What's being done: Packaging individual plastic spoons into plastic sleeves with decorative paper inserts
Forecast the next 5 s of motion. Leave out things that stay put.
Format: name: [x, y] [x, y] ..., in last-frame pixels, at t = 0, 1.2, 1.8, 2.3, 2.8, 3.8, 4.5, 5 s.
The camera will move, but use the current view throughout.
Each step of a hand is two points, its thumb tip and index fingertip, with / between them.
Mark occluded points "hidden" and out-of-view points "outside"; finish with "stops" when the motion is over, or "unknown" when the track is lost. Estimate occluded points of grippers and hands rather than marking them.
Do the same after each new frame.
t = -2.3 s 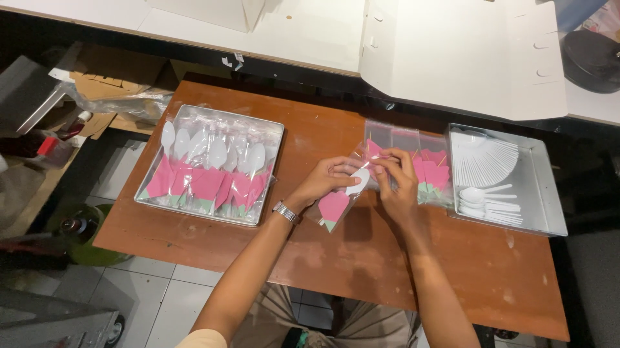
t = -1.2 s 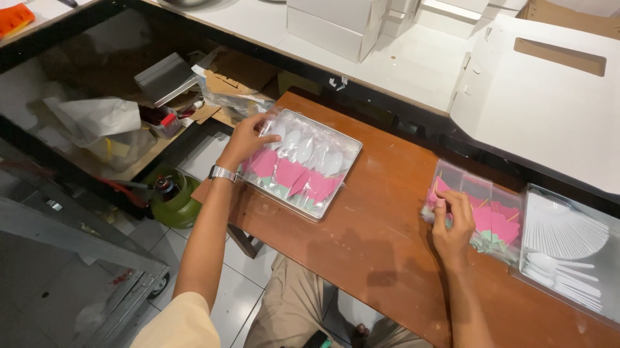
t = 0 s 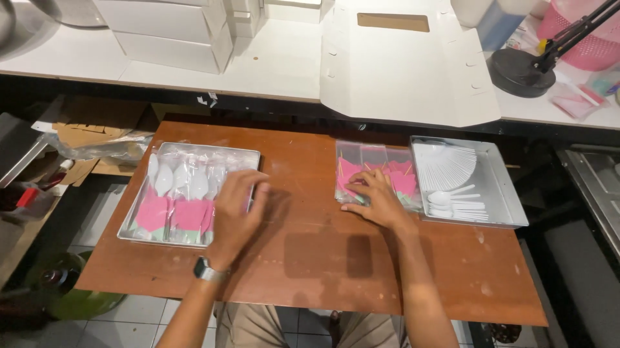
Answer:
clear sleeve with pink paper flower: [349, 174] [312, 189] [315, 190] [313, 188] [324, 208] [329, 221] [332, 221] [333, 216]
white plastic spoon: hidden hidden hidden [458, 191] [429, 175] [394, 173] [355, 186] [339, 197]
left hand: [263, 184]/[264, 178] [315, 169]/[321, 168] [316, 168]/[321, 166] [315, 167]/[320, 166] [338, 193]/[339, 187] [342, 212]/[343, 203] [346, 209]/[346, 202] [344, 202]/[343, 198]
right hand: [345, 209]/[346, 190] [434, 177]/[431, 175] [437, 200]/[437, 200] [445, 186]/[450, 189] [467, 159]/[455, 165] [407, 160]/[419, 152] [362, 172]/[370, 166] [354, 171]/[351, 170]

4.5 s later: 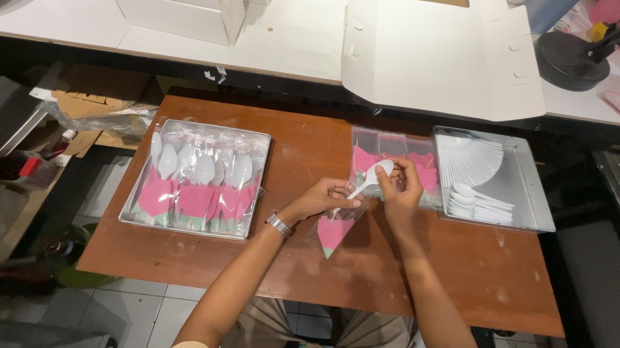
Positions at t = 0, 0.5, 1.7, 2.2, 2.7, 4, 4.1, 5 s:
clear sleeve with pink paper flower: [342, 217] [344, 211] [233, 188] [234, 191] stops
white plastic spoon: [369, 181] [352, 192] [229, 175] [231, 180] [233, 185] stops
clear sleeve with pink paper flower: hidden hidden hidden hidden [360, 162] [331, 194] [331, 194] [335, 222]
left hand: [359, 207]/[360, 199] [358, 200]/[356, 195] [234, 176]/[222, 159] [261, 191]/[259, 181] [329, 179]/[332, 177] [341, 172]/[344, 169] [341, 172]/[344, 170] [358, 206]/[362, 201]
right hand: [380, 168]/[389, 162] [372, 168]/[369, 166] [368, 185]/[360, 179] [398, 172]/[388, 174] [353, 196]/[351, 192] [460, 188]/[463, 190] [470, 187]/[471, 188] [428, 160]/[433, 152]

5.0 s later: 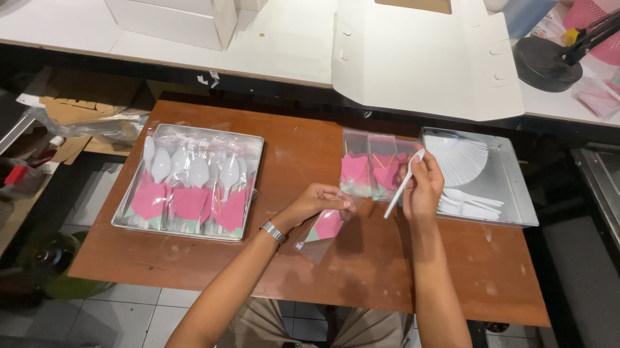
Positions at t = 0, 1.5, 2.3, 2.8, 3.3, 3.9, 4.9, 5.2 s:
clear sleeve with pink paper flower: [327, 222] [335, 210] [173, 184] [181, 182] stops
white plastic spoon: [406, 181] [341, 203] [170, 174] [182, 174] stops
clear sleeve with pink paper flower: hidden hidden hidden hidden hidden [354, 165] [321, 191] [325, 198]
left hand: [349, 205]/[353, 201] [342, 195]/[347, 188] [178, 173]/[159, 150] [171, 189]/[163, 174] [160, 199]/[156, 193] [329, 183]/[332, 179] [320, 161]/[331, 161] [334, 169]/[339, 172]
right hand: [416, 160]/[420, 152] [364, 178]/[356, 177] [363, 184]/[353, 187] [362, 184]/[353, 189] [381, 174]/[377, 177] [345, 197]/[344, 192] [429, 166]/[426, 166] [447, 198]/[448, 197]

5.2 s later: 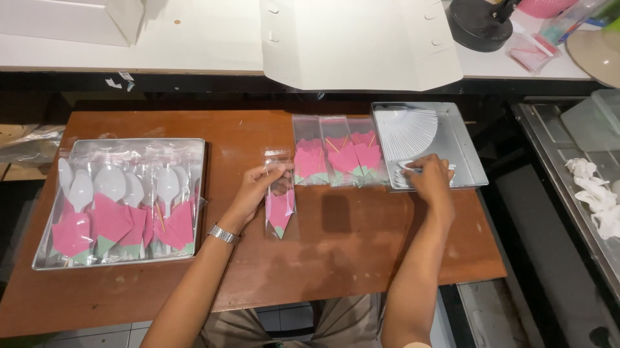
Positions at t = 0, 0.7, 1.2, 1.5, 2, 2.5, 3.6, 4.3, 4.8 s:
clear sleeve with pink paper flower: [280, 196] [278, 195] [279, 198] [282, 201] [292, 217] [293, 219] [295, 217] [193, 219] [142, 212]
white plastic spoon: hidden [416, 165] [444, 140] [380, 154] [339, 157] [329, 163] [298, 205] [187, 211] [133, 202]
left hand: [284, 164]/[291, 166] [285, 169]/[287, 164] [286, 171]/[289, 167] [292, 178]/[296, 173] [310, 195]/[311, 189] [311, 196]/[311, 192] [303, 189]/[307, 181] [200, 199]/[186, 172] [149, 195]/[114, 162]
right hand: [405, 172]/[407, 171] [408, 167]/[409, 162] [442, 135]/[445, 149] [402, 133]/[400, 135] [351, 145]/[357, 148] [334, 155]/[340, 146] [306, 175]/[301, 178] [318, 172]/[309, 179] [317, 172]/[318, 196]

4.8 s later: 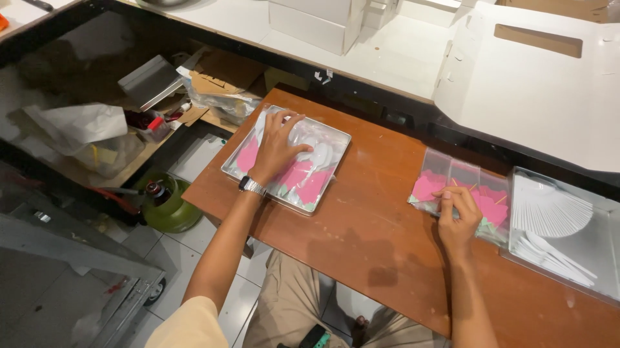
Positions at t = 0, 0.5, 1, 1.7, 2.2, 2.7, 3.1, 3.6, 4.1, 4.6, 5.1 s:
clear sleeve with pink paper flower: hidden hidden [441, 175] [398, 188] [403, 197] [400, 210] [399, 200] [397, 189] [406, 220] stops
white plastic spoon: hidden hidden hidden hidden [561, 249] [540, 219] [485, 203] [486, 204] [491, 196] [458, 196] [455, 197]
left hand: [313, 150]/[306, 119] [352, 156]/[357, 148] [412, 175]/[414, 178] [409, 172]/[414, 171] [422, 187]/[422, 183] [425, 201]/[427, 193] [414, 177]/[431, 186] [412, 173]/[417, 177] [427, 207]/[428, 204] [430, 211]/[431, 206] [428, 213]/[432, 204]
right hand: [446, 189]/[436, 210] [425, 198]/[430, 191] [422, 194]/[422, 194] [535, 207]/[538, 207] [543, 234]/[542, 236] [576, 207]/[571, 208] [492, 189]/[505, 181] [497, 189]/[501, 183] [516, 190]/[521, 188] [474, 188]/[478, 182] [473, 185]/[478, 174]

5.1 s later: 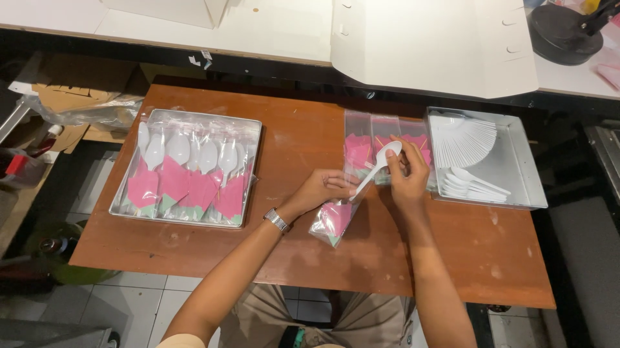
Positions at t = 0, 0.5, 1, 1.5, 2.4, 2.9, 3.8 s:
clear sleeve with pink paper flower: [338, 206] [337, 206] [339, 204] [338, 204] [344, 204] [343, 203] [284, 185]
white plastic spoon: [377, 168] [368, 175] [366, 179] [359, 186] [364, 177] [356, 194] [287, 180]
left hand: [355, 194]/[358, 181] [355, 192]/[358, 182] [353, 189]/[358, 178] [352, 186]/[356, 175] [353, 188]/[360, 177] [350, 185]/[355, 174] [288, 170]/[281, 151]
right hand: [390, 151]/[392, 138] [376, 158]/[380, 142] [378, 156]/[377, 149] [370, 159]/[369, 156] [384, 152]/[384, 150] [365, 163]/[369, 165] [317, 202]/[316, 212]

